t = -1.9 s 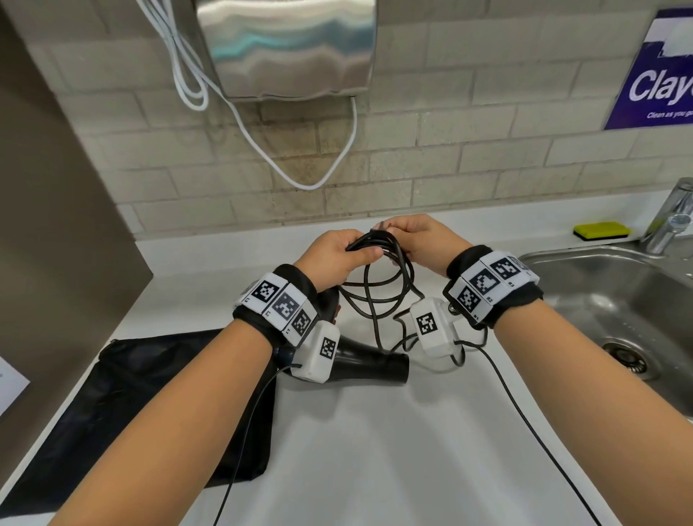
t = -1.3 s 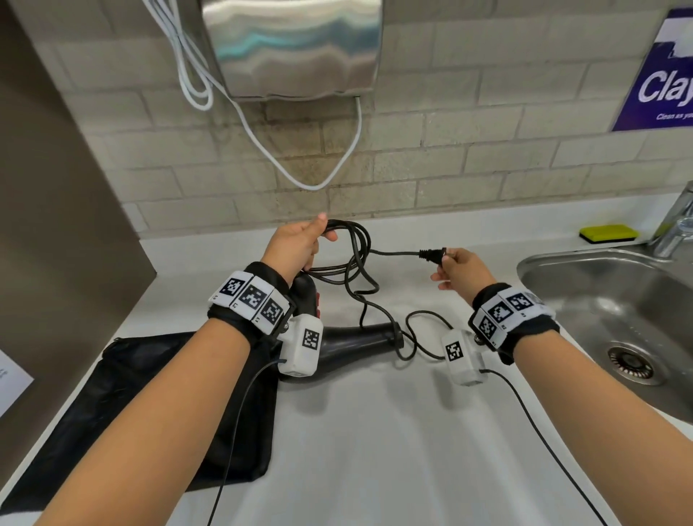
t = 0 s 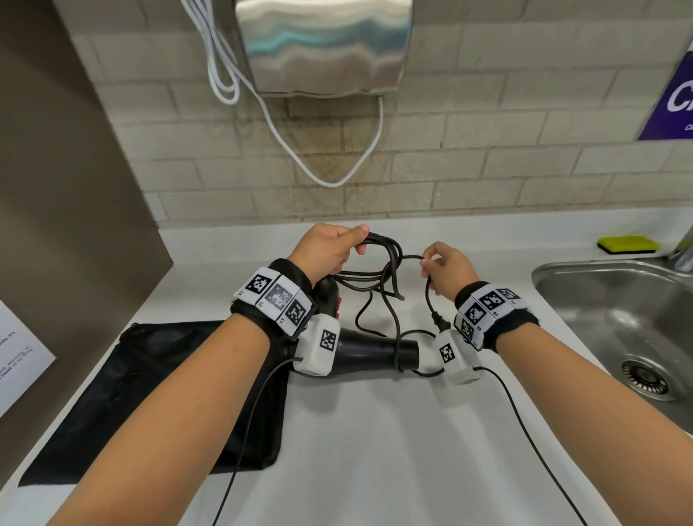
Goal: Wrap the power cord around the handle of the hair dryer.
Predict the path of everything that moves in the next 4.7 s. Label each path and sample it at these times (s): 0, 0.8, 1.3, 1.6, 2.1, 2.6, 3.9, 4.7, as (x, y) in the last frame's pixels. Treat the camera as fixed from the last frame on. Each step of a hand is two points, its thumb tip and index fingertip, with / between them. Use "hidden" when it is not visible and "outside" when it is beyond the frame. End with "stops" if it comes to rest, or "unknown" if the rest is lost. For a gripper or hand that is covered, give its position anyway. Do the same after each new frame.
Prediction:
black hair dryer: (344, 349) (330, 345) (341, 343) (340, 344) (345, 341) (346, 346) (344, 348) (340, 348)
black power cord: (372, 267) (357, 266) (363, 264) (361, 265) (367, 260) stops
left hand: (365, 225)/(359, 255) (340, 228)/(334, 258) (351, 222)/(349, 250) (352, 220)/(351, 248) (355, 216)/(353, 244) (359, 219)/(358, 247) (358, 221)/(354, 248) (353, 223)/(350, 253)
right hand: (425, 259)/(423, 264) (477, 221)/(464, 220) (422, 285)/(406, 272) (396, 302)/(388, 303) (418, 282)/(409, 291) (390, 282)/(381, 257) (388, 292)/(355, 265) (428, 252)/(426, 255)

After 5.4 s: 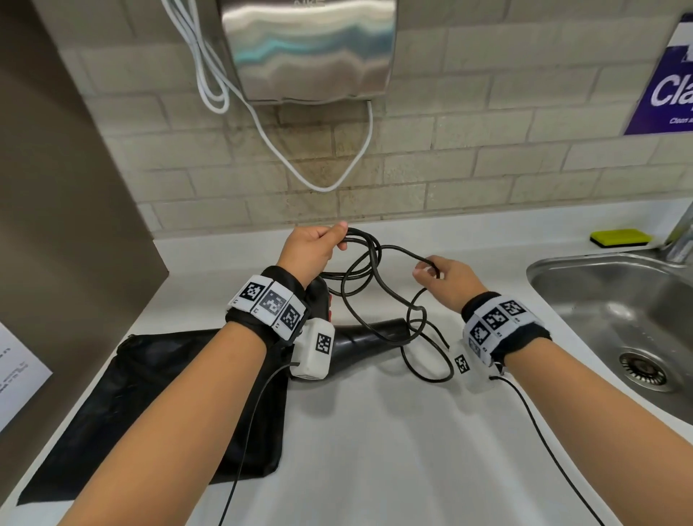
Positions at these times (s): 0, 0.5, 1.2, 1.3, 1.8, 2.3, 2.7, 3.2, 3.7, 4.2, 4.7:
black power cord: (358, 265) (354, 262) (342, 255) (340, 254) (364, 261) (369, 270) (365, 269) (364, 270) (363, 260) (366, 262) (357, 269)
left hand: (344, 220)/(344, 249) (336, 218)/(334, 247) (328, 209)/(324, 241) (324, 209)/(321, 239) (355, 220)/(348, 252) (358, 225)/(350, 257) (345, 224)/(340, 254) (350, 228)/(346, 253) (349, 224)/(356, 241) (364, 235)/(365, 246) (332, 211)/(355, 245)
right hand: (414, 270)/(414, 272) (446, 301)/(435, 293) (377, 298)/(368, 254) (368, 303)/(355, 275) (354, 269)/(385, 245) (378, 297)/(349, 271) (397, 280)/(393, 284) (368, 231)/(364, 232) (382, 225)/(373, 233) (388, 225)/(377, 221) (381, 232)/(377, 266)

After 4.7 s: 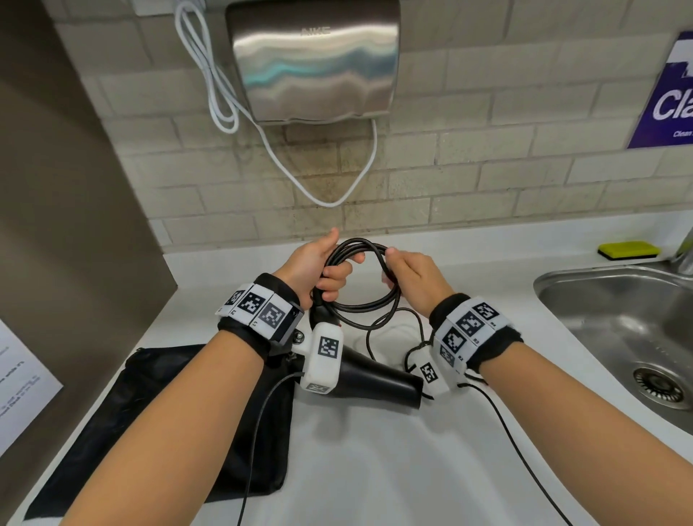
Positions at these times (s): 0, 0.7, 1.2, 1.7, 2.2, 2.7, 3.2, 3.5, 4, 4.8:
black hair dryer: (348, 369) (349, 367) (354, 372) (355, 380) (349, 382) (362, 378) (354, 373) (359, 376) (372, 378) (372, 381)
black power cord: (363, 283) (369, 256) (365, 263) (375, 283) (383, 293) (374, 278) (365, 275) (367, 278) (387, 283) (387, 291)
left hand: (338, 226)/(360, 260) (336, 231)/(355, 245) (334, 220)/(359, 253) (364, 229)/(341, 270) (386, 249)/(393, 287) (362, 233)/(369, 262) (355, 222)/(360, 260) (367, 237)/(365, 264) (386, 238)/(385, 267) (383, 241)/(385, 273)
right hand: (386, 247)/(382, 280) (395, 238)/(388, 245) (394, 239)/(386, 259) (392, 255)/(390, 271) (375, 209)/(373, 225) (378, 267)/(381, 290) (369, 272)/(355, 255) (375, 275)/(363, 272) (446, 298)/(433, 288) (462, 353)/(465, 357)

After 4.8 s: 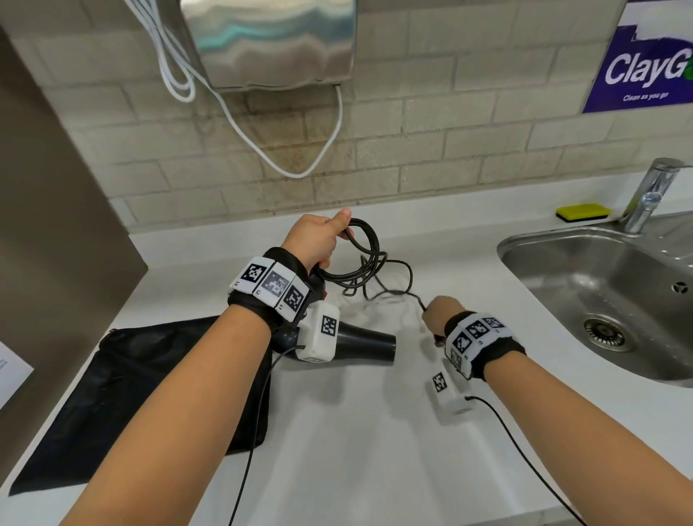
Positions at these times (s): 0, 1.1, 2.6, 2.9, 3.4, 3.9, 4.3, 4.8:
black hair dryer: (342, 341) (337, 340) (332, 332) (327, 330) (330, 338) (323, 339) (319, 339) (313, 335)
black power cord: (355, 257) (356, 256) (337, 238) (333, 236) (348, 245) (348, 259) (345, 258) (335, 251)
left hand: (348, 207)/(351, 239) (337, 209)/(346, 244) (313, 191)/(326, 220) (311, 190)/(321, 219) (333, 197)/(339, 232) (342, 212)/(341, 243) (333, 207)/(335, 241) (316, 203)/(323, 234)
right hand: (427, 311)/(431, 316) (356, 247)/(361, 239) (342, 282)/(345, 282) (364, 254)/(368, 251) (375, 233)/(382, 229) (374, 263)/(344, 269) (360, 279)/(332, 237) (402, 240)/(399, 249)

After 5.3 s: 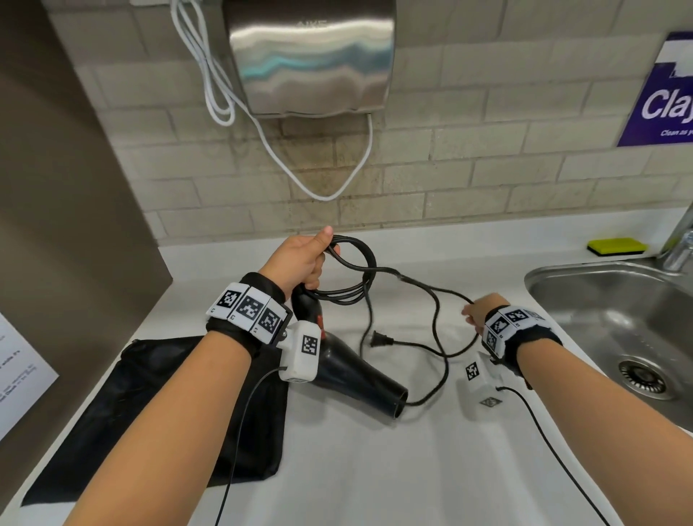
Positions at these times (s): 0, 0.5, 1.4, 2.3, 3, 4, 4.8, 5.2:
black hair dryer: (330, 362) (338, 364) (344, 368) (335, 363) (331, 365) (336, 358) (346, 373) (343, 367)
black power cord: (351, 271) (364, 280) (367, 282) (362, 282) (358, 280) (348, 263) (368, 285) (363, 279)
left hand: (329, 224)/(337, 253) (354, 231)/(357, 263) (356, 234)/(361, 267) (341, 228)/(350, 259) (338, 229)/(345, 260) (327, 217)/(337, 246) (368, 237)/(364, 268) (350, 224)/(356, 258)
right hand: (465, 311)/(466, 312) (405, 286)/(383, 259) (443, 311)/(441, 302) (376, 290)/(361, 278) (381, 270)/(376, 277) (403, 258)/(394, 259) (377, 270)/(365, 265) (396, 292)/(379, 282)

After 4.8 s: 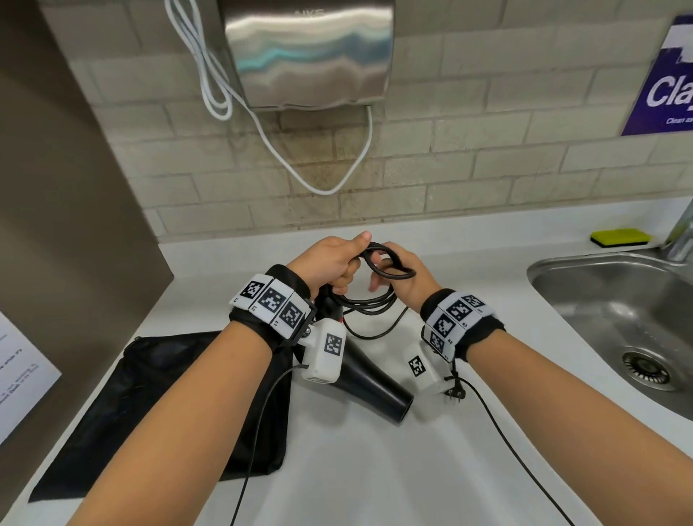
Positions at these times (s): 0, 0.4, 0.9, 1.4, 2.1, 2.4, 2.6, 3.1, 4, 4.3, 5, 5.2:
black hair dryer: (349, 368) (345, 362) (340, 359) (346, 363) (346, 363) (348, 363) (357, 363) (359, 367) (358, 368) (359, 366) (363, 361) (362, 356)
black power cord: (370, 280) (365, 273) (360, 274) (377, 280) (381, 282) (375, 276) (380, 272) (378, 272) (385, 278) (391, 268) (376, 263) (372, 261)
left hand: (369, 231)/(366, 262) (351, 218)/(357, 253) (353, 232)/(353, 252) (367, 233)/(374, 258) (376, 244)/(384, 261) (368, 238)/(374, 254) (371, 234)/(380, 249) (372, 232)/(380, 248) (374, 234)/(381, 251) (373, 233)/(382, 251) (367, 226)/(368, 248) (362, 221)/(367, 241)
right hand: (379, 264)/(367, 259) (398, 286)/(381, 276) (383, 287)/(368, 283) (389, 258)/(377, 259) (385, 205)/(382, 217) (387, 217)/(385, 227) (412, 233)/(403, 234) (442, 359)/(454, 357) (400, 291)/(397, 277) (372, 277)/(386, 262) (392, 276)/(392, 282) (434, 309)/(432, 320)

